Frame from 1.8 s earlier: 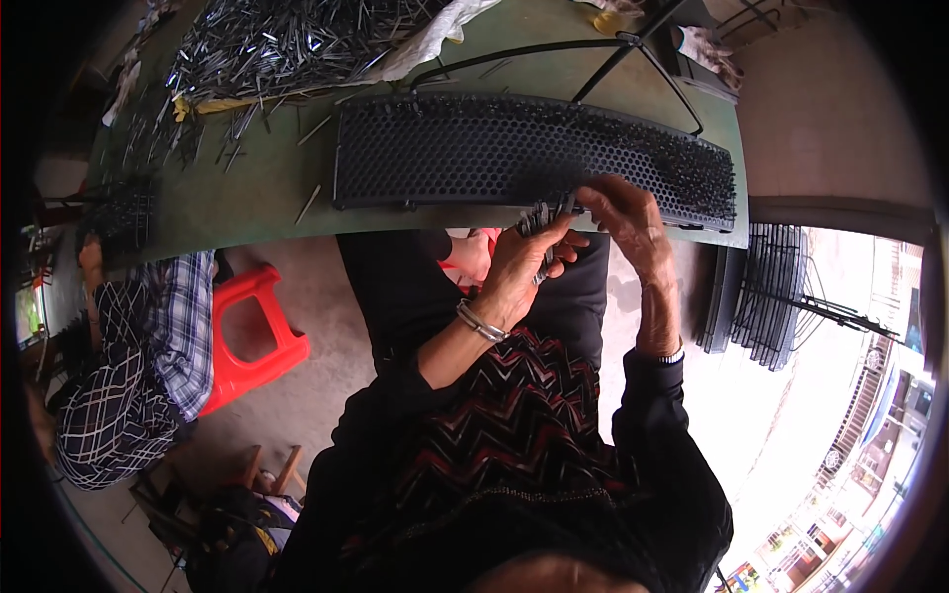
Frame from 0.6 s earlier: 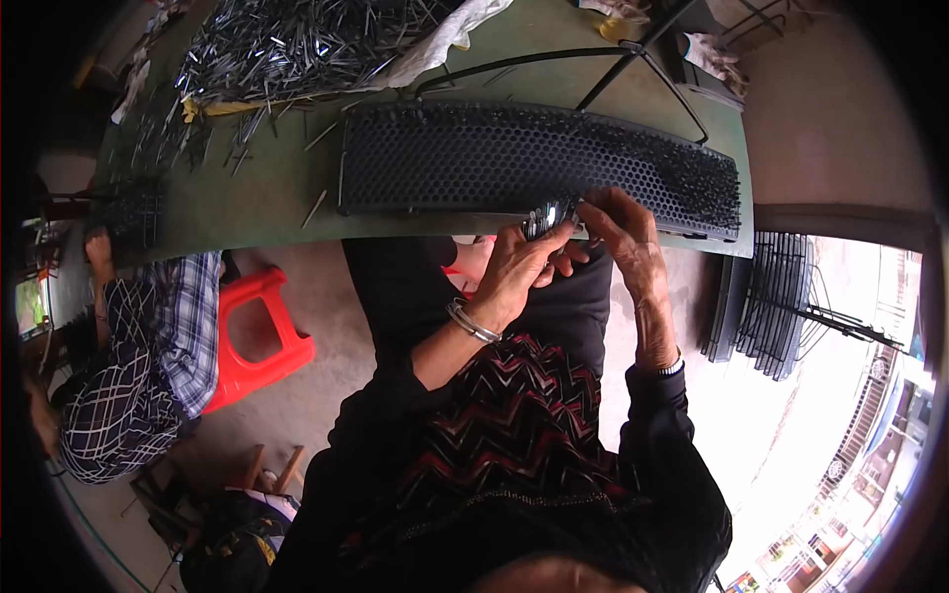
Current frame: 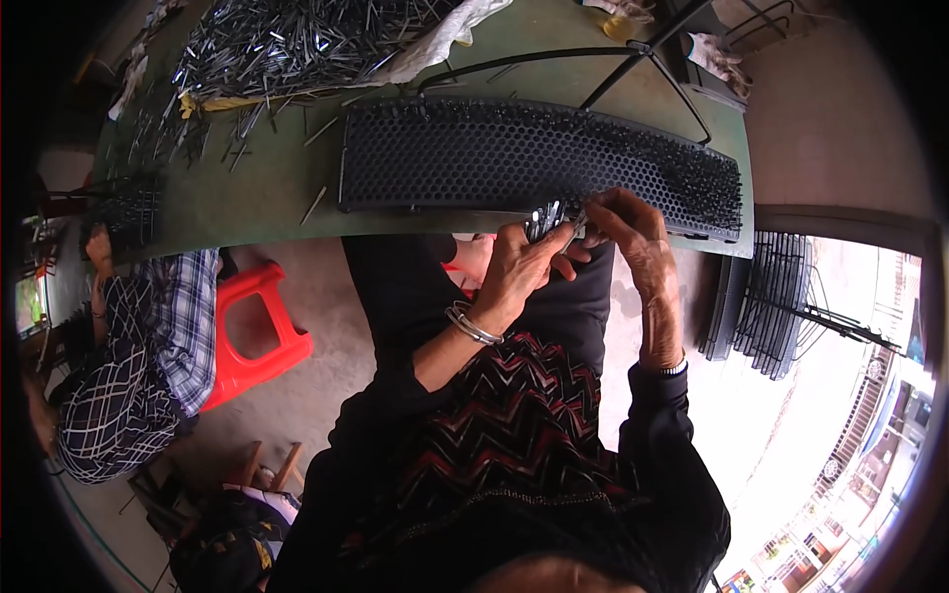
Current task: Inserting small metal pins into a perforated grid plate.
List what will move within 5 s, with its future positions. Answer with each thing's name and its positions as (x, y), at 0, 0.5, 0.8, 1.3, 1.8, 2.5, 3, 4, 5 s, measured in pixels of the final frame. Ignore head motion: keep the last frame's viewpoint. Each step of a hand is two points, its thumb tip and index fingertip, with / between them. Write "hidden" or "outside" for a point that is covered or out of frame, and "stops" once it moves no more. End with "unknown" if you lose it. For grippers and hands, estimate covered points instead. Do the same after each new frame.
bundle of small metal pins: (547, 224) (536, 240) (538, 237) (534, 235) (541, 226) (540, 222) (528, 221) (537, 230) (544, 228)
left hand: (571, 223)/(576, 239) (552, 216)/(569, 224) (550, 217)/(565, 223) (549, 218)/(562, 228) (560, 222)/(569, 231) (568, 221)/(573, 228) (555, 215)/(563, 222) (553, 220)/(562, 229) (565, 228)/(574, 227)
right hand: (595, 208)/(593, 209) (657, 149)/(659, 149) (653, 145)/(655, 145) (640, 142)/(641, 142) (588, 197)/(587, 191) (577, 205)/(586, 209) (596, 191)/(597, 189) (626, 145)/(629, 142) (585, 210)/(581, 208)

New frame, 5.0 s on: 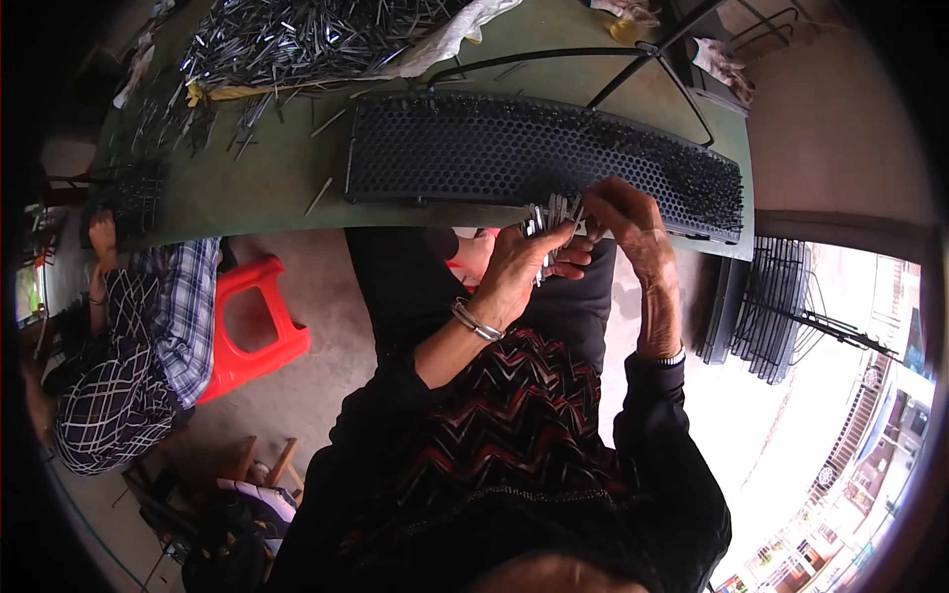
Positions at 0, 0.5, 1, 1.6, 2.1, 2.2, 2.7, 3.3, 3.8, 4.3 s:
bundle of small metal pins: (550, 224) (548, 219) (535, 217) (548, 212) (535, 225) (538, 227) (541, 222) (543, 223) (534, 229) (530, 228)
small metal pin: hidden hidden hidden (578, 210) (619, 161) hidden hidden hidden hidden hidden
left hand: (571, 224)/(579, 224) (571, 219)/(579, 220) (554, 203)/(560, 203) (567, 215)/(573, 218) (556, 213)/(567, 217) (555, 215)/(567, 220) (558, 212)/(571, 217) (568, 222)/(576, 224) (552, 210)/(568, 214) (548, 214)/(563, 221)
right hand: (591, 207)/(586, 205) (595, 198)/(592, 197) (569, 244)/(569, 223) (588, 200)/(584, 202) (637, 156)/(634, 154) (642, 143)/(642, 138) (622, 135)/(624, 129) (581, 213)/(576, 203) (640, 143)/(637, 142) (625, 133)/(627, 128)

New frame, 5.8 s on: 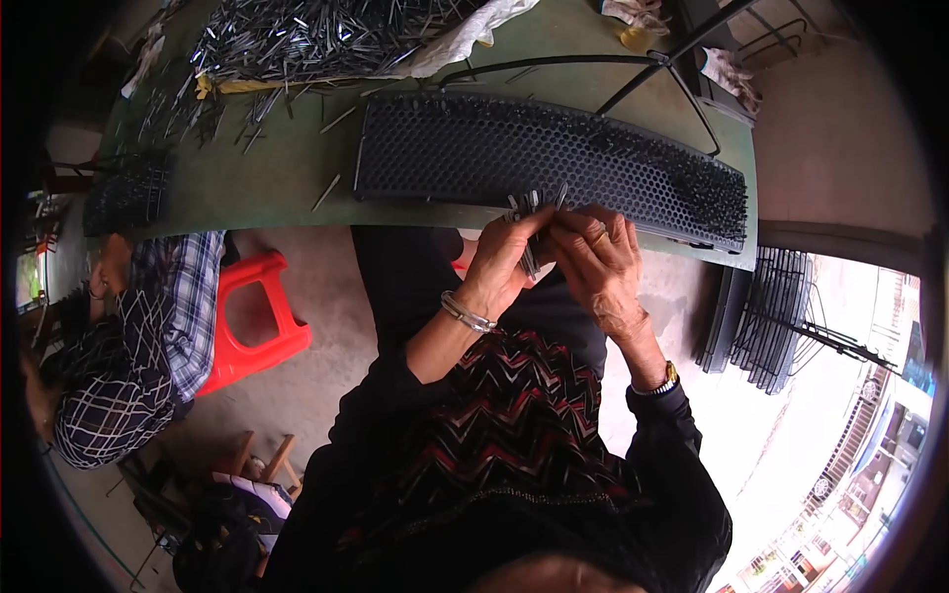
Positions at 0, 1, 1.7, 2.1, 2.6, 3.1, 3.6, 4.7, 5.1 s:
bundle of small metal pins: (531, 222) (536, 235) (536, 228) (539, 228) (540, 224) (540, 219) (542, 227) (540, 247) (536, 241)
left hand: (547, 202)/(554, 209) (556, 219)/(566, 228) (552, 214)/(566, 226) (563, 220)/(570, 232) (563, 221)/(574, 229) (560, 214)/(567, 230) (562, 219)/(568, 239) (549, 212)/(572, 221) (549, 211)/(563, 228)
right hand: (566, 246)/(562, 226) (641, 150)/(639, 148) (579, 187)/(582, 177) (576, 214)/(572, 211) (580, 204)/(577, 210) (580, 198)/(575, 206) (580, 209)/(575, 210) (626, 138)/(627, 138) (613, 141)/(612, 137)

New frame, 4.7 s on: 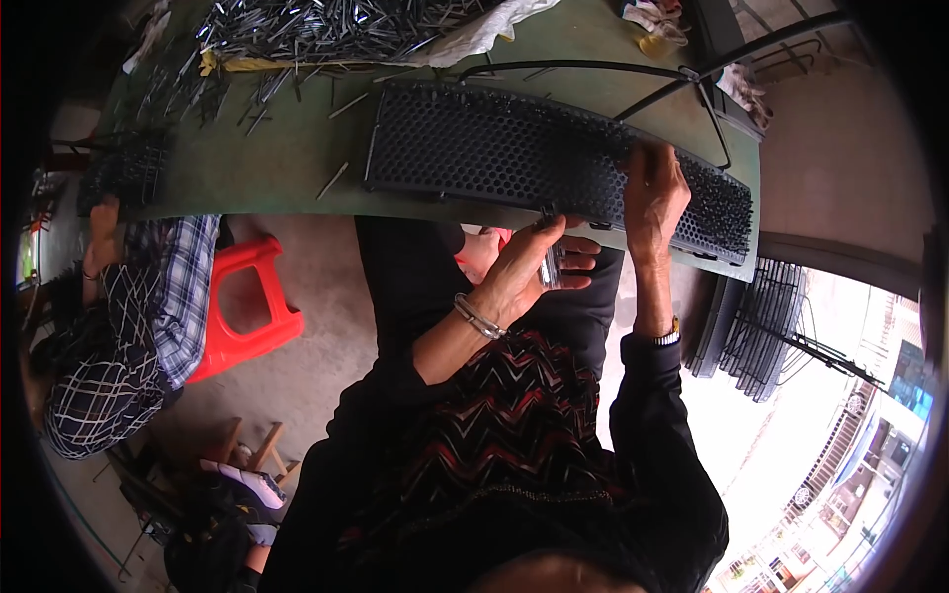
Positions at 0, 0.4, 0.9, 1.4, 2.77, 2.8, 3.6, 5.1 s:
bundle of small metal pins: (550, 249) (546, 243) (552, 230) (550, 240) (546, 243) (546, 244) (546, 233) (555, 224)
right hand: (643, 147)/(644, 147) (629, 148)/(629, 144) (624, 142)/(626, 140) (621, 151)/(622, 137) (633, 143)/(631, 138) (630, 142)/(630, 137) (609, 145)/(613, 130) (584, 219)/(586, 204)

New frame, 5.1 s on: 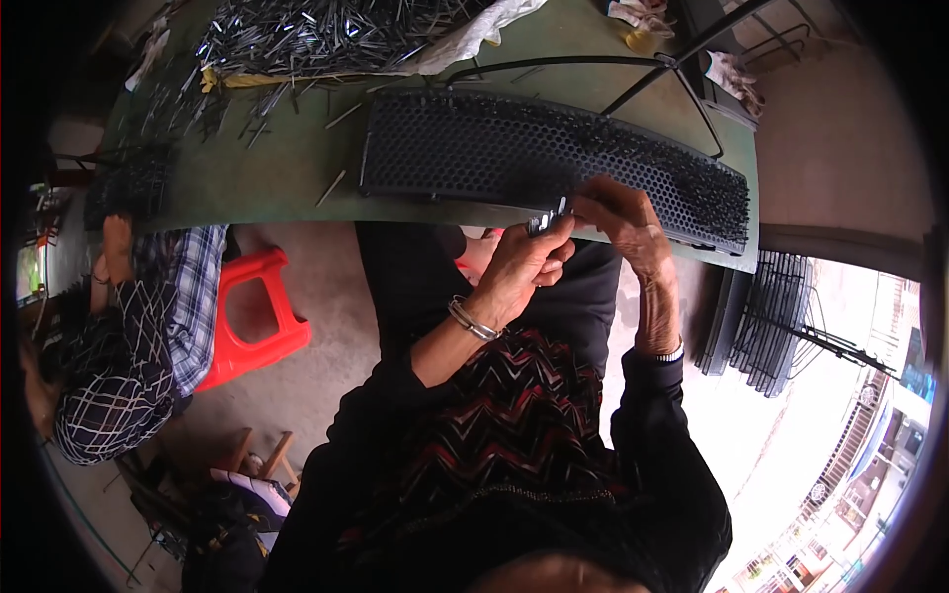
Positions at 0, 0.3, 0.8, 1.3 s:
bundle of small metal pins: (547, 221) (554, 227) (540, 221) (532, 233)
left hand: (569, 218)/(584, 230) (579, 224)/(592, 238) (557, 214)/(570, 231) (545, 212)/(568, 217)
right hand: (577, 214)/(578, 200) (583, 204)/(578, 208) (625, 141)/(622, 137) (595, 131)/(599, 127)

